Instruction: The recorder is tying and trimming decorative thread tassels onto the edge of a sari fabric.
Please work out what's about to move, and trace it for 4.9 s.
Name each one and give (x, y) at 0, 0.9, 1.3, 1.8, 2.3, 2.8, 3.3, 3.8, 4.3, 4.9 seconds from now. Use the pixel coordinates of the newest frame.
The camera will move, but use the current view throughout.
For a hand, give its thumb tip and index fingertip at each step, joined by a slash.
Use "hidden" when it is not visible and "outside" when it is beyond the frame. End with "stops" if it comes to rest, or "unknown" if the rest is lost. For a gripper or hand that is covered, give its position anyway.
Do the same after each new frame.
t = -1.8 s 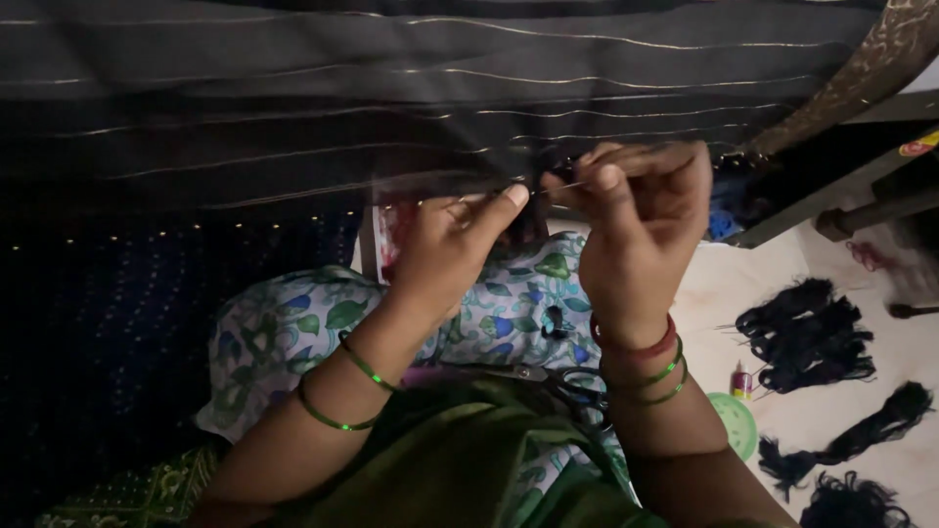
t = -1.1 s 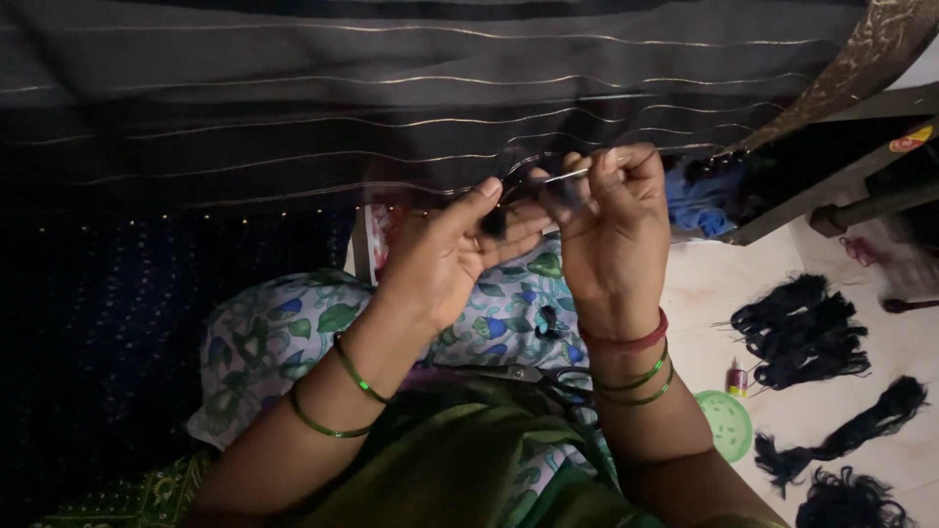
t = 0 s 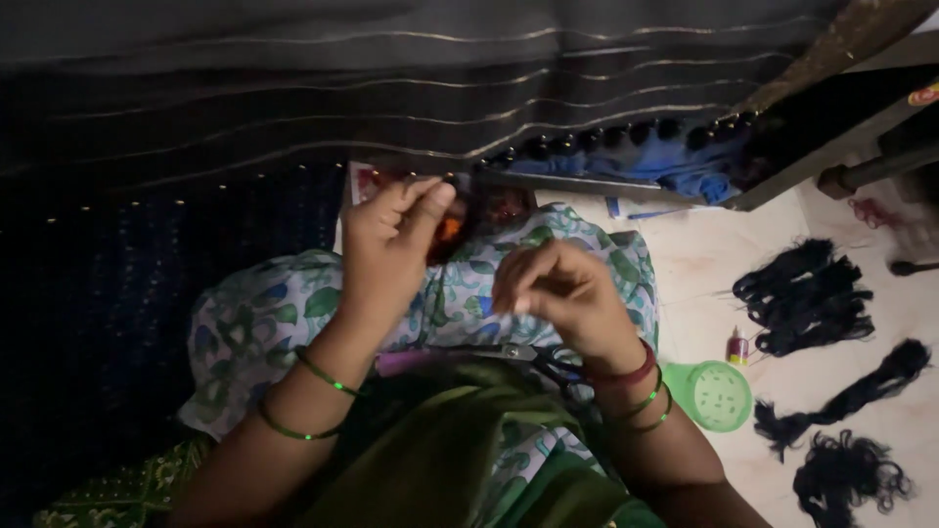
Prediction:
black sari with gold stripes: (455, 81) (437, 96) (437, 96) (437, 96) (437, 96) (437, 96) (437, 96) (437, 96) (437, 83) (437, 95)
black thread tassel: (464, 198) (544, 282) (548, 245) (531, 258) (513, 271) (494, 285) (501, 303) (481, 292) (490, 285) (467, 201)
left hand: (447, 192)/(446, 180) (424, 196)/(415, 169) (428, 216)/(432, 213) (469, 261)/(466, 251) (443, 266)/(443, 253) (488, 281)/(496, 275) (472, 307)/(487, 297) (455, 285)/(461, 255) (471, 143)/(471, 141) (468, 214)/(485, 210)
right hand: (517, 312)/(529, 302) (638, 303)/(634, 285) (579, 272)/(578, 267) (524, 251)/(531, 228) (777, 211)/(780, 201) (512, 259)/(512, 251) (506, 271)/(504, 266) (503, 259)/(500, 254) (504, 257)/(505, 256) (509, 203)/(486, 180)

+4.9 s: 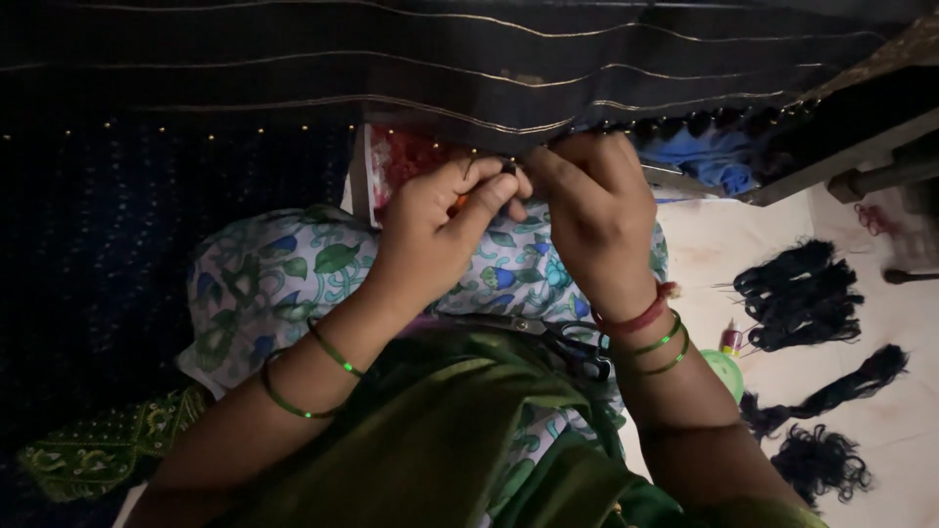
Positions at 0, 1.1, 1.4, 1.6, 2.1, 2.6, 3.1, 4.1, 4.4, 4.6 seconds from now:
metal needle: hidden hidden hidden hidden (565, 207) (526, 192) (559, 176) (662, 159) (697, 154) (604, 184)
black thread tassel: (509, 170) (510, 183) (515, 183) (519, 187) (532, 200) (513, 201) (534, 195) (540, 200) (569, 192) (559, 184)
left hand: (510, 183)/(525, 182) (504, 192)/(524, 214) (506, 196)/(525, 224) (512, 196)/(529, 212) (522, 214)/(528, 220) (510, 206)/(521, 231) (525, 205)/(530, 207) (528, 224)/(530, 235) (533, 226)/(533, 239) (539, 224)/(540, 226)
right hand: (550, 177)/(533, 149) (544, 178)/(531, 163) (535, 176)/(543, 158) (549, 200)/(519, 169) (644, 178)/(637, 139) (536, 224)/(545, 213) (604, 145)/(623, 144) (655, 185)/(665, 174) (672, 159)/(682, 154) (641, 177)/(657, 176)

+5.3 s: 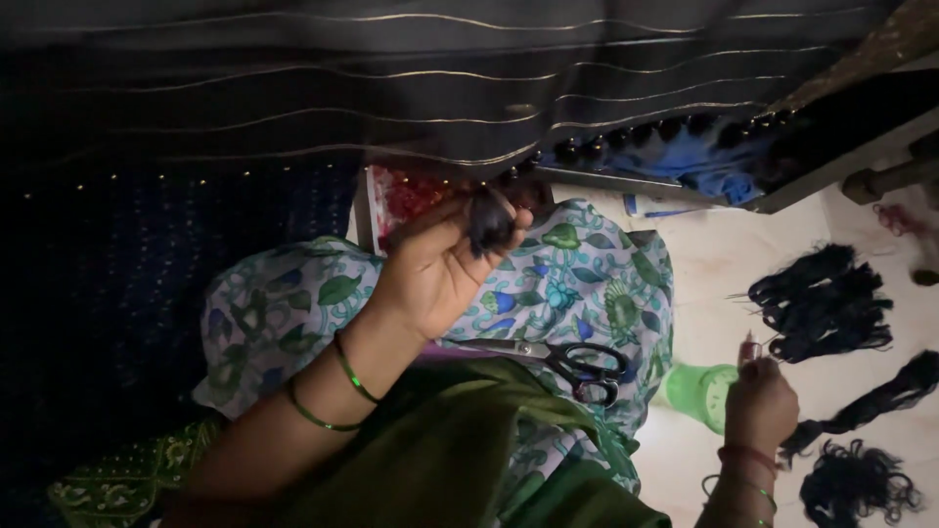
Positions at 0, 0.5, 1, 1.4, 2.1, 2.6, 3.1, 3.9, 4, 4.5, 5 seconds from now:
black sari with gold stripes: (469, 85) (469, 85) (444, 76) (446, 71) (430, 88) (513, 142) (483, 118) (435, 79) (416, 58) (415, 66) (435, 42)
black thread tassel: (489, 220) (474, 192) (478, 184) (481, 176) (513, 190) (471, 186) (430, 182) (438, 181) (440, 188) (437, 189) (470, 188)
pink comb: (448, 351) (448, 351) (448, 351) (448, 351) (448, 351) (448, 351) (380, 402) (529, 236) (529, 261) (548, 242) (488, 331)
left hand: (467, 213)/(495, 206) (452, 213)/(466, 197) (483, 173)/(473, 143) (486, 195)/(494, 188) (481, 192)/(493, 169) (449, 165)/(460, 159) (460, 151)/(460, 177) (449, 153)/(464, 154) (449, 152)/(462, 157) (453, 156)/(461, 167) (478, 168)/(484, 181)
right hand: (747, 361)/(744, 365) (762, 355)/(754, 366) (654, 263)/(654, 248) (563, 219)/(558, 201) (495, 201)/(465, 208) (452, 335)/(449, 327) (434, 383)/(430, 367) (492, 226)/(471, 188) (495, 261)/(475, 238) (498, 250)/(482, 232) (467, 354)/(446, 330)

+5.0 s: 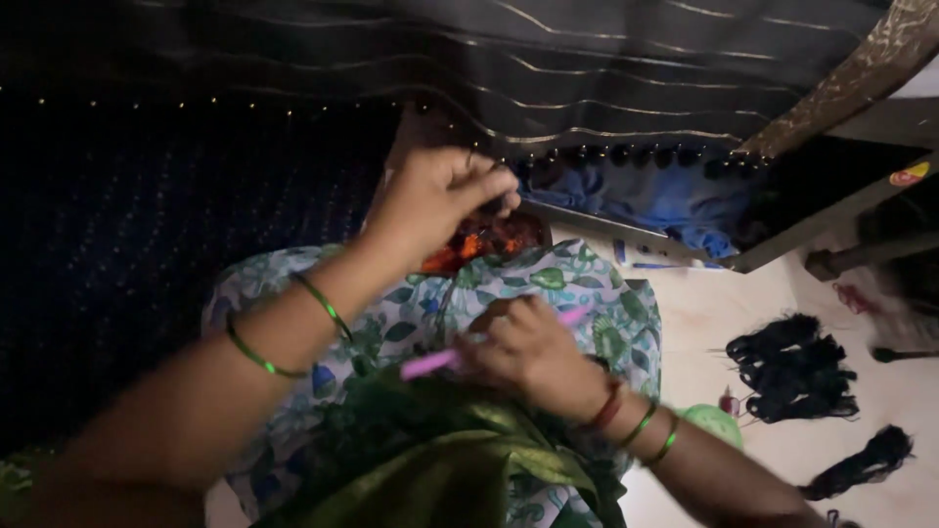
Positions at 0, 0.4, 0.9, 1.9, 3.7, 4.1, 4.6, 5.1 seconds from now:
black sari with gold stripes: (484, 66) (462, 51) (451, 40) (495, 11) (548, 36) (549, 37) (523, 15) (456, 66)
black thread tassel: (496, 201) (484, 189) (488, 186) (525, 179) hidden hidden (524, 203) (500, 192)
left hand: (506, 183)/(509, 197) (490, 216)/(488, 218) (490, 158)/(503, 172) (502, 181)/(512, 181) (526, 194)/(531, 188) (524, 193)/(529, 192) (518, 183)/(522, 192) (494, 166)/(509, 168)
right hand: (477, 360)/(461, 333) (500, 167)/(494, 168) (505, 188)/(477, 201) (511, 192)/(490, 201) unknown

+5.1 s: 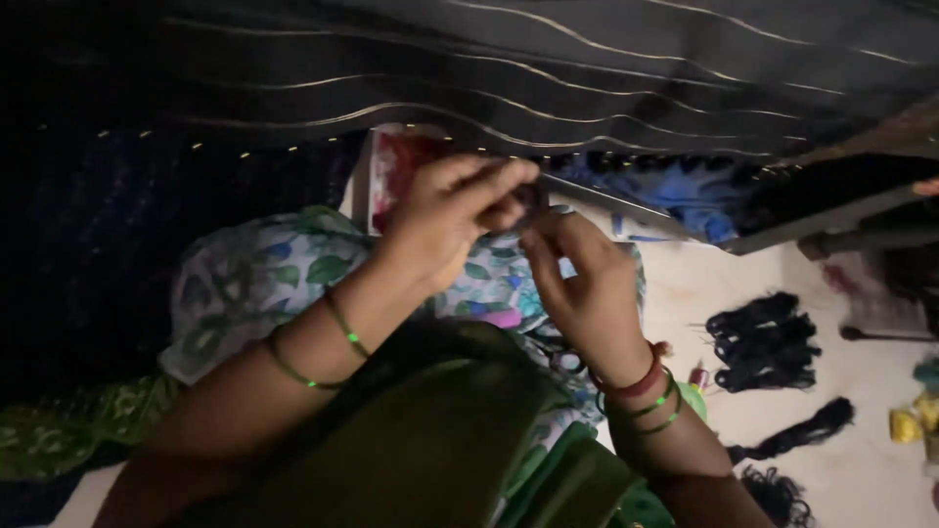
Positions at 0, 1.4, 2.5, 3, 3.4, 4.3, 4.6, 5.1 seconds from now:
black sari with gold stripes: (491, 70) (498, 65) (495, 67) (497, 50) (484, 48) (508, 62) (508, 58) (492, 50)
black thread tassel: (524, 201) (535, 200) (543, 201) (552, 208) (537, 189) (536, 204) hidden hidden
thin gold thread: hidden (502, 212) hidden hidden hidden (481, 243) hidden hidden
left hand: (520, 176)/(534, 175) (525, 174)/(543, 180) (531, 183)/(542, 185) (539, 217)/(538, 212) (516, 193)/(518, 177) (516, 200)/(526, 185) (516, 208)/(512, 188) (514, 198)/(515, 188)
right hand: (541, 238)/(544, 231) (554, 297)/(546, 229) (592, 279)/(589, 234) (564, 187)/(541, 173) (532, 148)/(523, 142) (572, 237)/(556, 224) (540, 194)/(518, 174) (547, 175)/(545, 137)

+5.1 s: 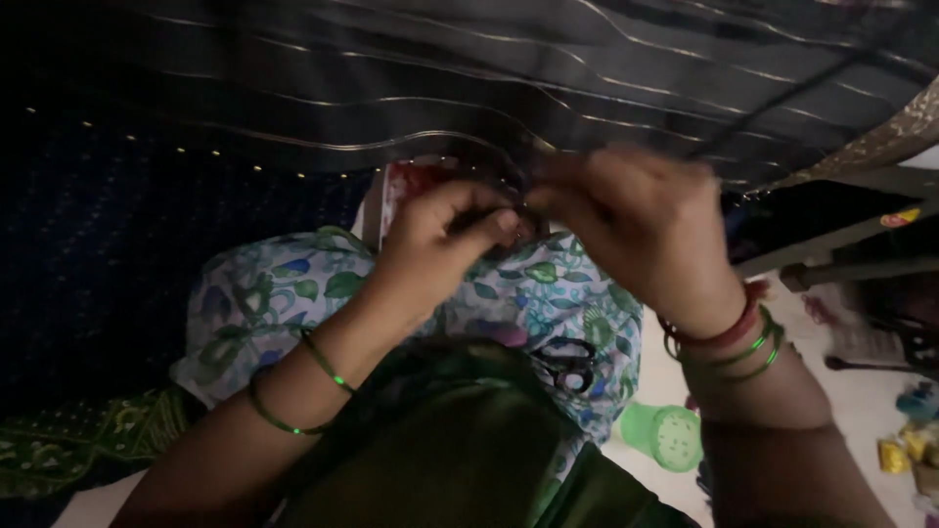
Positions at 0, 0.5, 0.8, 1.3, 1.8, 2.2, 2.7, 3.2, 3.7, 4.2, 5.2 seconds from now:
black sari with gold stripes: (484, 85) (494, 87) (487, 65) (493, 76) (483, 77) (478, 81) (478, 76) (468, 82) (475, 81) (490, 88) (484, 87)
black thread tassel: hidden hidden hidden (510, 205) (503, 214) (494, 225) (494, 229) (497, 233) (492, 226) hidden hidden
thin gold thread: hidden hidden hidden (489, 243) (483, 228) (490, 209) (491, 209) (492, 209) (494, 209) (502, 217) (518, 232)
left hand: (507, 222)/(506, 212) (510, 225)/(509, 211) (497, 219)/(498, 209) (501, 219)/(502, 201) (472, 194)/(459, 179) (480, 208)/(464, 204) (465, 174)/(487, 192) (496, 201)/(480, 185) (481, 203)/(477, 200) (510, 238)/(510, 226) (506, 238)/(508, 231)
right hand: (541, 200)/(539, 165) (554, 236)/(527, 222) (527, 185)/(512, 172) (525, 201)/(525, 200) (517, 209)/(512, 207) (515, 214)/(512, 211) (512, 214)/(508, 209) (510, 215)/(505, 210) (508, 214)/(506, 209) (534, 240)/(530, 226) (531, 240)/(527, 222)

